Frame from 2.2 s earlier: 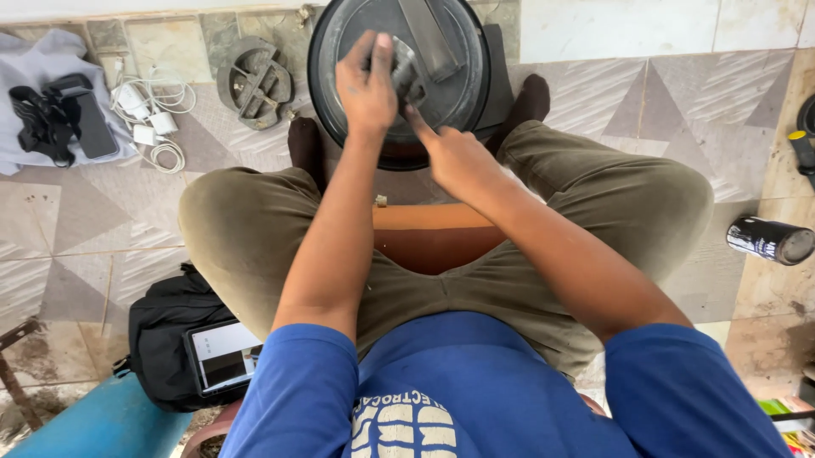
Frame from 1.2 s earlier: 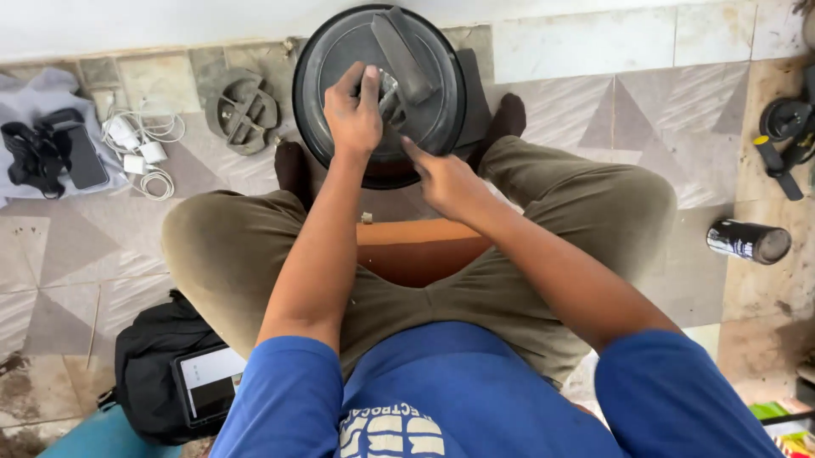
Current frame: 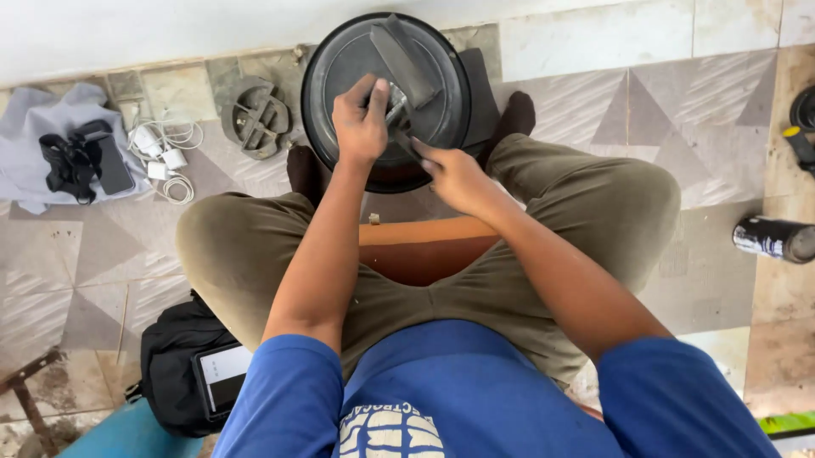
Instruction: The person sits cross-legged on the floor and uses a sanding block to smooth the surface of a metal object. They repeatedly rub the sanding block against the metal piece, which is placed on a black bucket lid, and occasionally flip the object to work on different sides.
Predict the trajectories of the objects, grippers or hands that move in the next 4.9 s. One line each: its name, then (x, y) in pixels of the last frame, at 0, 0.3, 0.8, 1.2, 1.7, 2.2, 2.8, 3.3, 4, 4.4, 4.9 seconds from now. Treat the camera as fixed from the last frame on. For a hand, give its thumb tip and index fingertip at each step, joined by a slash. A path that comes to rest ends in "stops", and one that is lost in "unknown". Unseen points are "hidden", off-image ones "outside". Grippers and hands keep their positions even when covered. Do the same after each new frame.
cast metal bracket: (395, 104) (391, 101) (380, 97) (357, 97) (307, 62) (370, 31) (404, 28) (381, 67) (329, 102) (327, 115) (357, 105)
flat metal file: (407, 137) (411, 134) (399, 123) (447, 141) (394, 123) (367, 134) (367, 134) (367, 134) (385, 107) (378, 129) (381, 125)
left hand: (379, 83)/(368, 116) (373, 79)/(362, 114) (363, 78)/(355, 108) (278, 67)/(302, 89) (227, 53)/(240, 76) (243, 27)/(297, 30) (281, 70)/(337, 81) (376, 81)/(363, 21) (328, 123)/(323, 72) (323, 91)/(324, 101) (362, 81)/(355, 94)
right hand: (426, 164)/(410, 141) (426, 163)/(412, 140) (428, 171)/(402, 138) (462, 175)/(460, 141) (411, 154)/(406, 123) (437, 50)/outside outside (395, 71)/(385, 18) (425, 141)/(401, 115) (406, 158)/(386, 126) (414, 154)/(387, 127)

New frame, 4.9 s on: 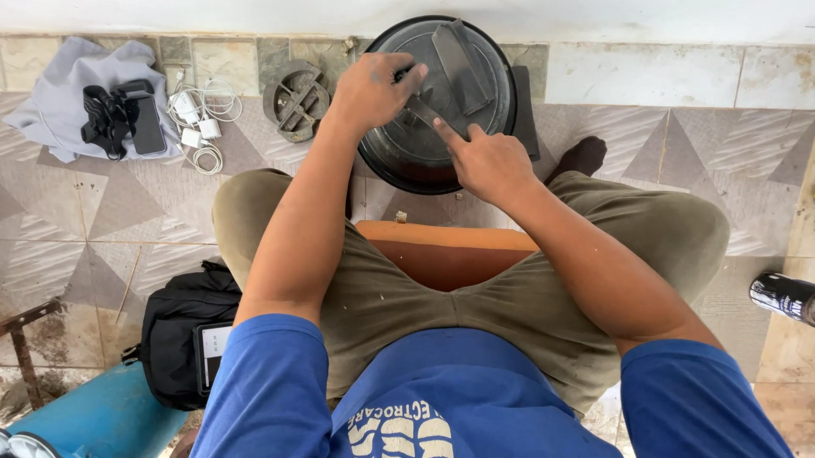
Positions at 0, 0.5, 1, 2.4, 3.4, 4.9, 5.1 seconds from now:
cast metal bracket: (410, 92) (406, 93) (404, 85) (411, 93) (414, 91) (423, 82) (428, 82)
flat metal file: (428, 116) (417, 115) (415, 109) (424, 107) (423, 110) (461, 108) (458, 103)
left hand: (421, 68)/(409, 80) (422, 70)/(412, 93) (413, 66)/(412, 67) (420, 60)/(415, 63) (417, 62)/(412, 79) (422, 59)/(398, 85) (424, 53)/(401, 81)
right hand: (456, 150)/(434, 119) (440, 146)/(415, 111) (430, 147)/(415, 112) (434, 133)/(417, 99) (441, 152)/(423, 116) (473, 158)/(459, 128) (466, 160)/(451, 127)

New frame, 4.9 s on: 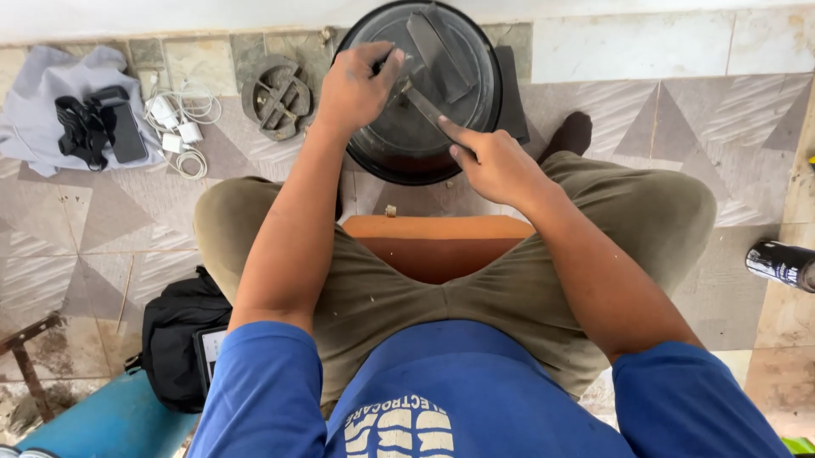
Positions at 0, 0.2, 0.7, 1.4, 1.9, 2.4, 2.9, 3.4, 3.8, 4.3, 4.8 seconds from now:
cast metal bracket: (400, 76) (405, 76) (405, 81) (394, 75) (382, 75) (382, 81) (386, 64) (416, 66) (409, 59) stops
flat metal file: (430, 112) (428, 103) (421, 93) (417, 113) (419, 143) stops
folded dark sandpaper: (441, 55) (441, 55) (441, 55) (441, 55) (424, 36) (433, 105) (396, 89) (444, 76) (435, 73) (436, 74) (433, 62)
left hand: (397, 53)/(374, 82) (399, 46)/(377, 78) (408, 48)/(393, 75) (381, 37)/(369, 73) (394, 47)/(372, 79) (372, 37)/(369, 73) (377, 28)/(379, 33) (438, 72)/(425, 49) (422, 66)/(411, 71) (425, 65)/(409, 71) (438, 71)/(423, 52)
right hand: (456, 153)/(441, 121) (450, 155)/(433, 122) (449, 159)/(420, 111) (438, 150)/(425, 115) (424, 52)/(449, 9) (429, 99)/(431, 65) (387, 111)/(414, 52) (444, 109)/(460, 45) (427, 101)/(443, 40) (428, 95)/(442, 42) (430, 89)/(452, 87)

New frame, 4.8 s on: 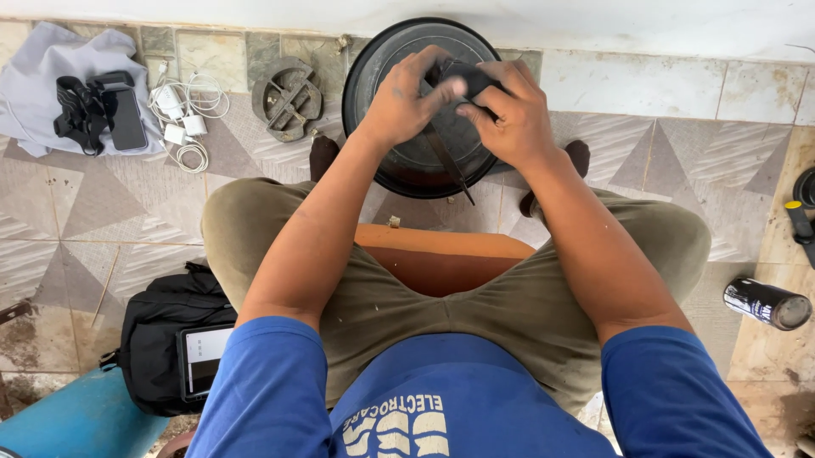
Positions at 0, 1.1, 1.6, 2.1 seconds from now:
cast metal bracket: (439, 74) (432, 83) (430, 88) (425, 94)
folded dark sandpaper: (471, 81) (470, 102) (482, 103) (478, 108)
left hand: (465, 89)/(451, 69) (456, 76)/(435, 92) (451, 78)/(434, 92) (440, 68)/(419, 86)
right hand: (454, 105)/(475, 105) (457, 124)/(465, 98) (485, 112)/(499, 109) (466, 137)/(482, 104)

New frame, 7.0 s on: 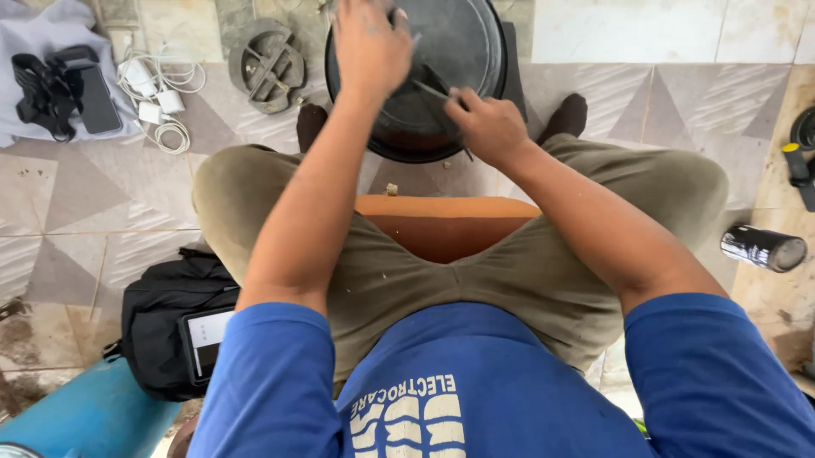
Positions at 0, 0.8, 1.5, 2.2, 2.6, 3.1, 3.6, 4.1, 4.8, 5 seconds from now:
cast metal bracket: (410, 51) (400, 53) (400, 50) (392, 51) (360, 70) (395, 56) (415, 47) (404, 33) (408, 39) (419, 37)
folded dark sandpaper: (436, 83) (433, 79) (417, 110) (444, 63) (448, 72) (468, 56) (466, 65) (422, 64) (413, 84) (424, 78)
left hand: (405, 13)/(401, 0) (388, 1)/(387, 3) (384, 12)/(385, 29) (378, 11)/(382, 18) (359, 36)/(350, 42) (371, 50)/(367, 46) (419, 59)/(405, 33) (413, 9)/(386, 28) (406, 0)/(398, 18) (412, 1)/(424, 4)
right hand: (468, 110)/(455, 102) (442, 107)/(449, 58) (414, 119)/(389, 89) (440, 108)/(446, 36) (434, 95)/(452, 33) (462, 75)/(484, 47) (465, 73)/(476, 60) (429, 75)/(435, 80) (416, 107)/(422, 63) (424, 103)/(424, 83)

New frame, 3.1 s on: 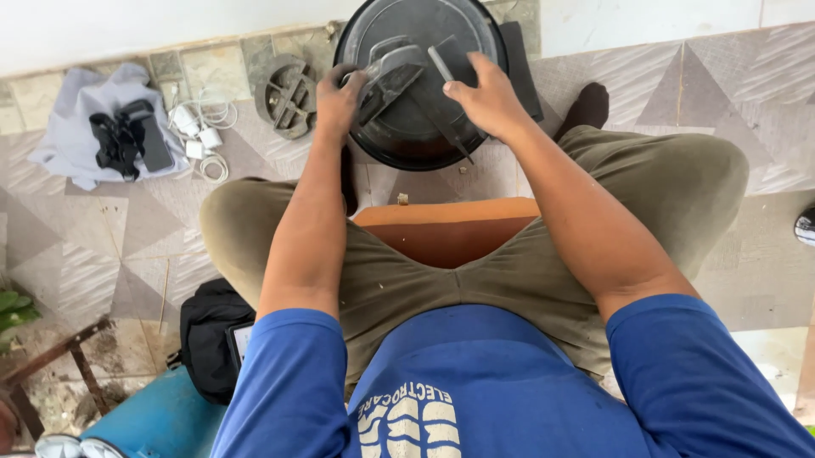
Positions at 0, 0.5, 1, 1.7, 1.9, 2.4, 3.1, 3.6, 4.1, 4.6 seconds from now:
cast metal bracket: (386, 74) (403, 63) (379, 53) (385, 58) (394, 54) (408, 59) (407, 56) (412, 61) (413, 56) (401, 53)
folded dark sandpaper: (452, 64) (454, 73) (406, 78) (400, 98) (409, 91) (418, 89) (425, 97) (422, 98) (426, 92) (429, 102)
left hand: (361, 71)/(359, 69) (407, 73)/(392, 51) (382, 30)/(364, 51) (376, 23)/(374, 39) (382, 23)/(395, 23) (387, 33)/(397, 53) (389, 27)/(391, 55) (394, 34)/(397, 54) (396, 39)/(402, 58) (401, 45)/(405, 56)
right hand: (445, 83)/(469, 53) (452, 80)/(465, 65) (414, 87)/(421, 92) (406, 119)/(405, 77) (412, 114)/(410, 96) (419, 106)/(410, 100) (436, 132)/(408, 89) (434, 111)/(405, 91) (434, 124)/(406, 95) (443, 130)/(412, 97)

